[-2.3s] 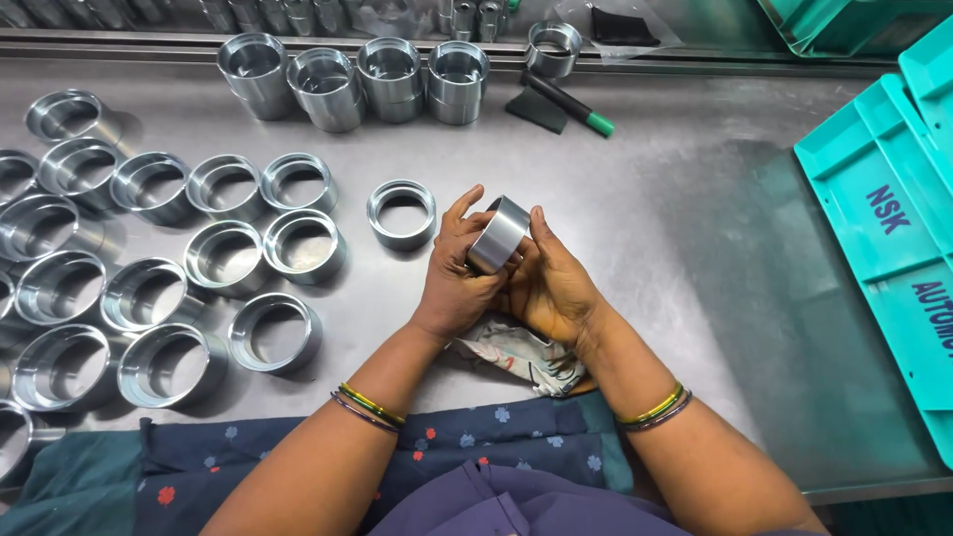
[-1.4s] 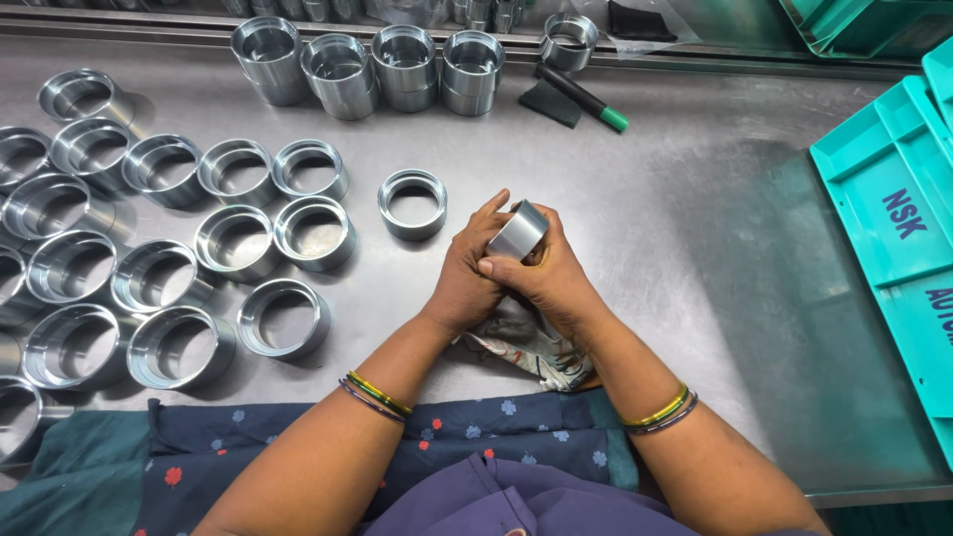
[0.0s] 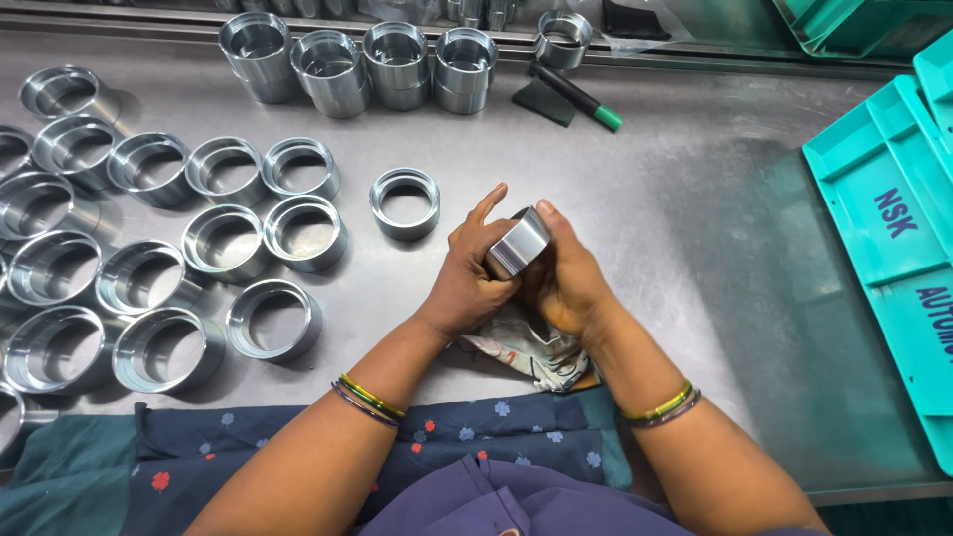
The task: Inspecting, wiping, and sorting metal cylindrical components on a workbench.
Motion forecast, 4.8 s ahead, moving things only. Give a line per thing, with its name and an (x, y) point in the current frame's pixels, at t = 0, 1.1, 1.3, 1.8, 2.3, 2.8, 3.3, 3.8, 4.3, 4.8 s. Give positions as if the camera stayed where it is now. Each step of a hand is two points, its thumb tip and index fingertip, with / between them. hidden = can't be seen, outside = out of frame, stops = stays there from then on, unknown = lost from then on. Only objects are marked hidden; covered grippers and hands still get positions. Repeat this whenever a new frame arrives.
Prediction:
short steel ring: (518, 244) (509, 237) (488, 230) (478, 219) (504, 224) (742, 200) stops
short steel ring: (405, 203) (405, 203) (405, 203) (405, 203) (405, 203) (439, 200) (527, 228) (536, 234) (538, 234) (495, 222)
left hand: (527, 276)/(527, 224) (502, 233)/(509, 221) (445, 207)/(466, 227) (443, 185)/(485, 184) (467, 203)/(509, 207) (469, 229)/(456, 217) (520, 272)/(520, 228) (520, 278)/(526, 226) (525, 279)/(529, 233) (447, 203)/(476, 216)
right hand: (543, 204)/(504, 220) (552, 212)/(520, 224) (526, 236)/(503, 236) (506, 254)/(513, 194) (518, 269)/(510, 237) (619, 206)/(617, 191) (554, 216)/(516, 219) (537, 230)/(527, 206) (543, 252)/(536, 217) (547, 235)/(520, 238)

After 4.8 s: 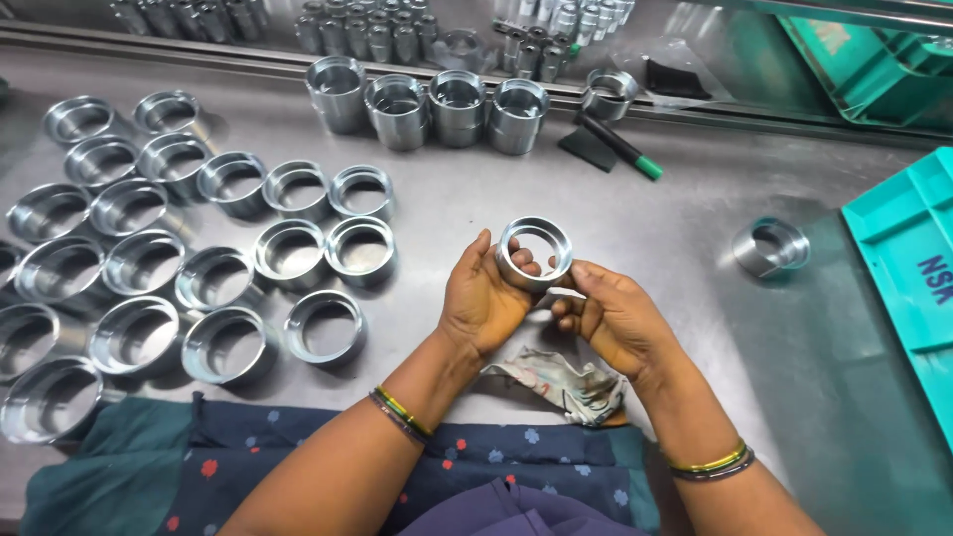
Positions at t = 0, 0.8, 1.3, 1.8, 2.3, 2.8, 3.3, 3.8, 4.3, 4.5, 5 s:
short steel ring: (533, 253) (673, 223) (706, 225) stops
short steel ring: (360, 252) (361, 230) (562, 270) (555, 268) (559, 273) (558, 274) (546, 278) (623, 277) (734, 296) stops
short steel ring: (360, 194) (360, 194) (360, 194) (360, 194) (360, 194) (360, 194) (360, 194) (354, 197) (518, 252) (540, 262) (515, 269)
left hand: (488, 233)/(514, 246) (408, 253)/(389, 238) (546, 314)/(550, 270) (544, 319)/(551, 269) (552, 319)/(556, 271) (548, 319)/(558, 270) (542, 302)/(547, 273) (424, 238)/(381, 203) (526, 285)/(520, 255) (531, 308)/(533, 263) (537, 295)/(528, 265)
right hand: (581, 269)/(554, 269) (647, 248)/(658, 235) (598, 256)/(538, 274) (576, 277)/(554, 254) (571, 285)/(559, 247) (586, 269)/(555, 266) (577, 262)/(550, 255) (616, 297)/(628, 287) (585, 245)/(539, 270) (581, 241)/(516, 273) (549, 308)/(535, 296)

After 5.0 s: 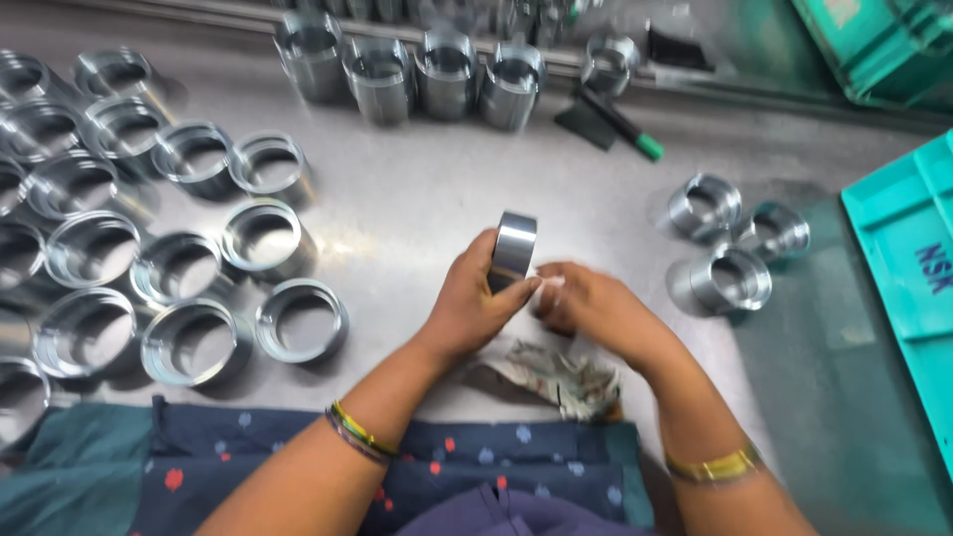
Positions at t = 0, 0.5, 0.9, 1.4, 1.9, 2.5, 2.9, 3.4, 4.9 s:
short steel ring: (514, 249) (507, 233) (498, 232) (512, 242) (511, 267) (511, 247) (499, 227) (552, 262) (545, 269)
stained patterned rag: (558, 377) (585, 319) (553, 304) (630, 250) (484, 208) (519, 183) (522, 372) stops
left hand: (535, 278)/(527, 246) (506, 276)/(513, 240) (505, 269)/(506, 233) (507, 278)/(514, 255) (513, 287)/(519, 244) (514, 279)/(518, 246) (506, 271)/(506, 232) (533, 307)/(551, 257) (532, 307)/(544, 250)
right hand: (548, 292)/(532, 277) (628, 267)/(614, 271) (568, 322)/(574, 256) (641, 228)/(639, 223) (498, 221)/(480, 211) (526, 198)/(505, 168) (570, 343)/(544, 250) (580, 227)/(532, 244) (541, 260)/(539, 224)

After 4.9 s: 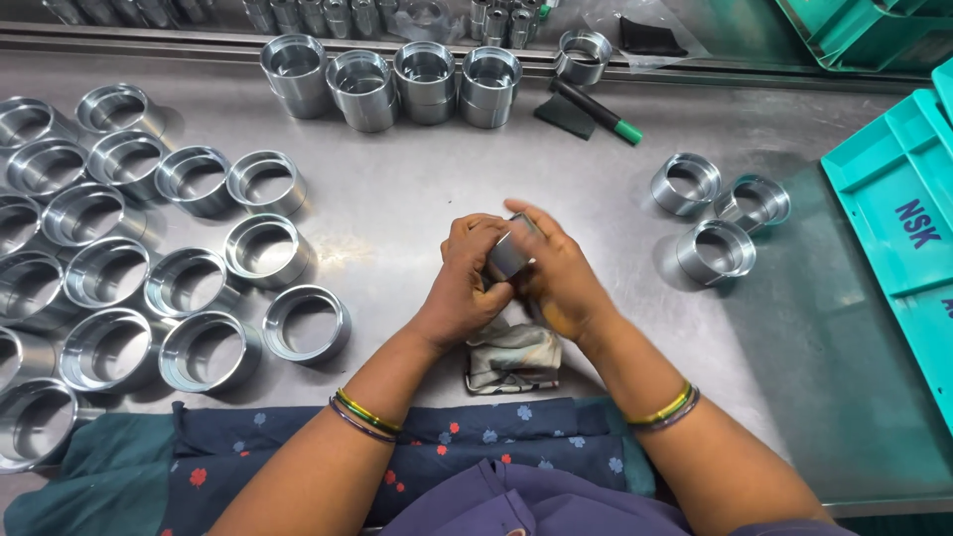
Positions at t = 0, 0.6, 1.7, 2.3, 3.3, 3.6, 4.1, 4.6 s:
short steel ring: (685, 185) (685, 185) (706, 169) (753, 149) stops
short steel ring: (514, 247) (487, 238) (654, 202) (701, 166) stops
short steel ring: (267, 250) (267, 250) (267, 250) (480, 224) (448, 118) (469, 128) (468, 138) (468, 138)
short steel ring: (267, 183) (267, 183) (267, 183) (267, 183) (267, 183) (267, 183) (253, 182) (423, 133)
left hand: (509, 287)/(514, 231) (438, 202)/(467, 224) (408, 230)/(355, 187) (496, 255)/(485, 231) (467, 142)/(456, 137) (460, 163)/(462, 155) (279, 196)/(258, 184) (425, 170)/(427, 161)
right hand: (507, 238)/(505, 205) (488, 224)/(484, 216) (659, 231)/(662, 198) (546, 223)/(496, 240) (515, 250)/(495, 256) (513, 259)/(497, 264) (511, 262)/(494, 264) (504, 268)/(490, 266)

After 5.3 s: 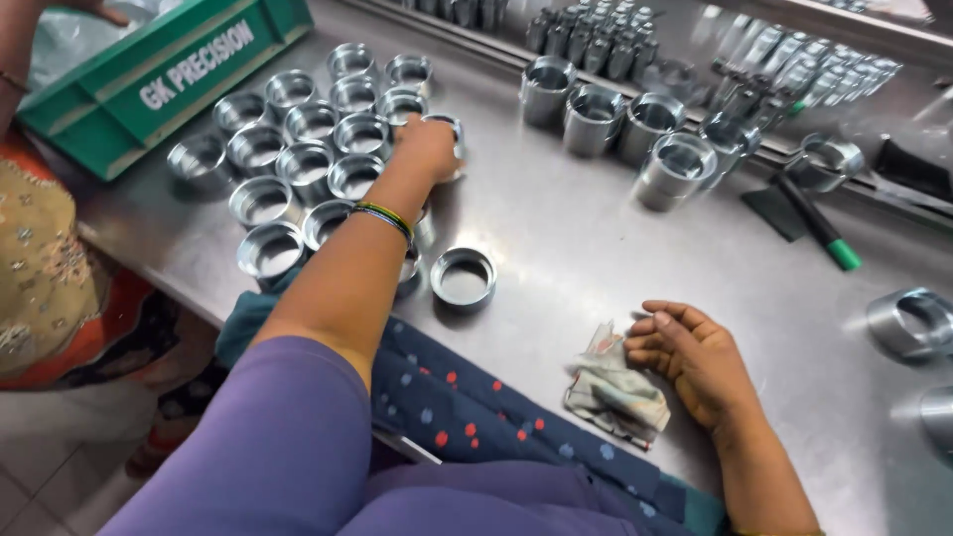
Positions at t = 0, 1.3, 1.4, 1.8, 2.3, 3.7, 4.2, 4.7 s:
short steel ring: (439, 141) (704, 309) (703, 307) (665, 278) (655, 275) hidden (658, 280) (691, 297)
stained patterned rag: (615, 390) (615, 390) (615, 390) (634, 396) (753, 363) hidden (681, 393) (681, 393)
left hand: (461, 159)/(444, 138) (683, 349)/(702, 319) (684, 347)/(703, 316) (677, 309)/(670, 292) (675, 309)/(667, 286) (653, 327)/(667, 307) (644, 318)/(656, 310) (681, 343)/(687, 331)
right hand: (661, 317)/(645, 308) (707, 324)/(708, 289) (711, 320)/(701, 294) (627, 421)/(646, 364) (754, 344)/(756, 354) (637, 276)/(621, 241) (711, 323)/(687, 320) (640, 321)/(712, 271)

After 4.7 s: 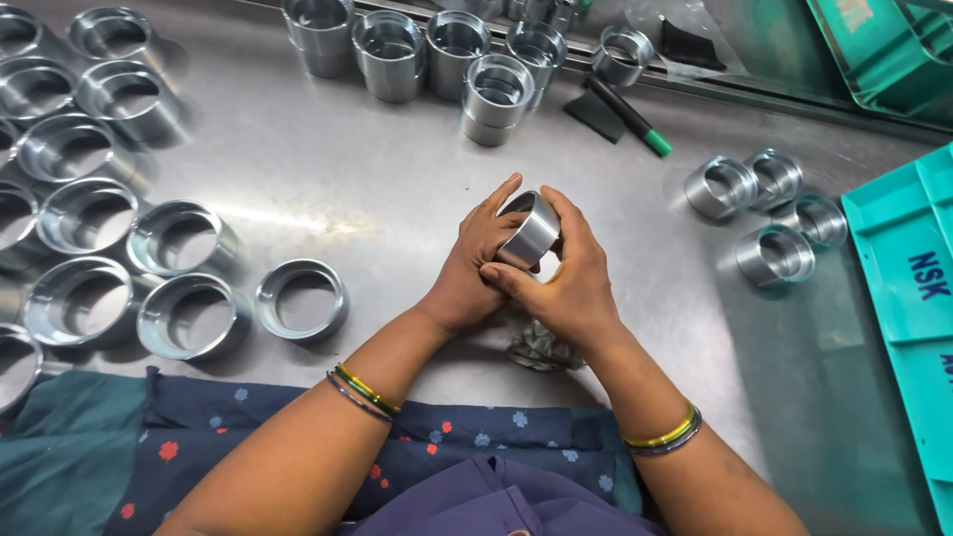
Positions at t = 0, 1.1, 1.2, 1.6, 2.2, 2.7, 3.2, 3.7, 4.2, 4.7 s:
short steel ring: (527, 229) (524, 236) (513, 232) (515, 228) (514, 252) (505, 244) (511, 223) (532, 242) stops
left hand: (533, 273)/(535, 261) (520, 278)/(541, 220) (515, 269)/(534, 222) (512, 267)/(528, 235) (510, 274)/(527, 231) (508, 268)/(520, 218) (515, 266)/(525, 232) (524, 289)/(541, 237) (525, 285)/(538, 231) (523, 285)/(536, 229)
right hand: (487, 271)/(539, 191) (565, 229)/(540, 245) (546, 302)/(549, 268) (520, 227)/(535, 233) (499, 198)/(477, 173) (492, 181)/(465, 168) (582, 215)/(531, 221) (554, 213)/(524, 212) (543, 229)/(524, 212) (554, 223)/(523, 218)

